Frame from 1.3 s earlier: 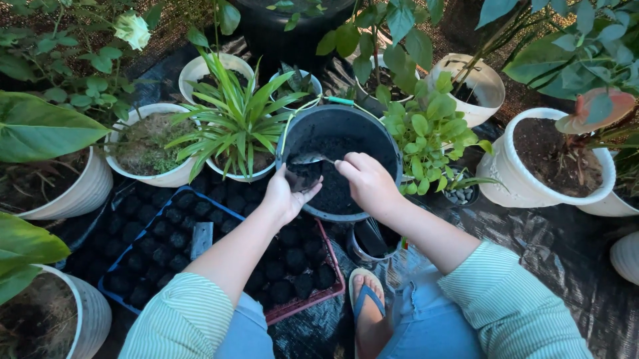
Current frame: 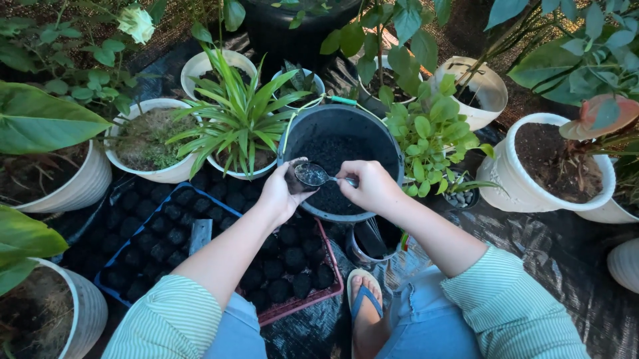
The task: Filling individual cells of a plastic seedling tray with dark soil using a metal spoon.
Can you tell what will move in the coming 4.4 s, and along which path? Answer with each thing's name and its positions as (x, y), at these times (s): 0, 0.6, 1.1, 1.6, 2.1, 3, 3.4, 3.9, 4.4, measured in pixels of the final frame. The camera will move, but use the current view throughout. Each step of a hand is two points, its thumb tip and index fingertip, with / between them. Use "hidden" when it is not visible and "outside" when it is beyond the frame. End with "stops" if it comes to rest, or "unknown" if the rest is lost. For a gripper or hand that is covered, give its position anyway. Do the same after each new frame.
metal spoon: (323, 177) (324, 175) (355, 180) (348, 193) (341, 205) (339, 171) (319, 164) (315, 182) (319, 187)
small black seedling pot: (304, 177) (301, 176) (281, 182) (282, 188) (284, 188) (295, 179) (302, 178) (296, 182) (299, 188)
left hand: (287, 161)/(303, 158) (284, 159)/(300, 153) (262, 165)/(275, 159) (265, 168)/(279, 162) (265, 170)/(279, 163) (276, 168)/(287, 166) (288, 165)/(303, 169) (281, 166)/(296, 171) (285, 171)/(301, 170)
right hand: (344, 183)/(341, 185) (345, 180)/(343, 184) (374, 186)/(370, 185) (358, 207)/(356, 207) (355, 202)/(346, 205) (365, 176)/(354, 172) (352, 178)/(333, 166) (341, 184)/(331, 181) (340, 191)/(333, 190)

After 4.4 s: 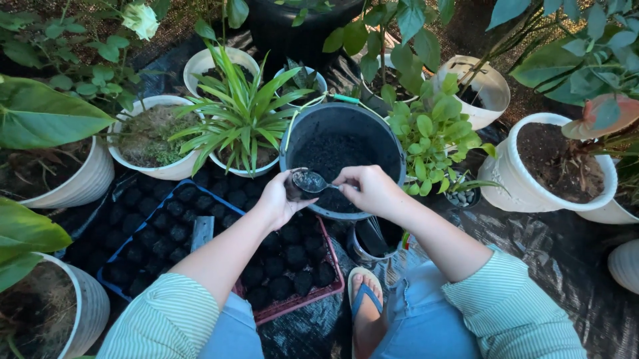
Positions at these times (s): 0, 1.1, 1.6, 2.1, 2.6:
metal spoon: (323, 184) (320, 175) (329, 166) (377, 194) (359, 146)
small black seedling pot: (303, 185) (294, 174) (285, 177) (272, 180) (278, 175)
left hand: (289, 169)/(305, 168) (277, 160)/(291, 152) (273, 158)/(279, 159) (255, 164)/(265, 161) (258, 161)/(265, 158)
right hand: (343, 189)/(337, 187) (342, 182)/(337, 180) (353, 175)/(344, 171) (393, 194)/(390, 199) (359, 169)/(372, 171)

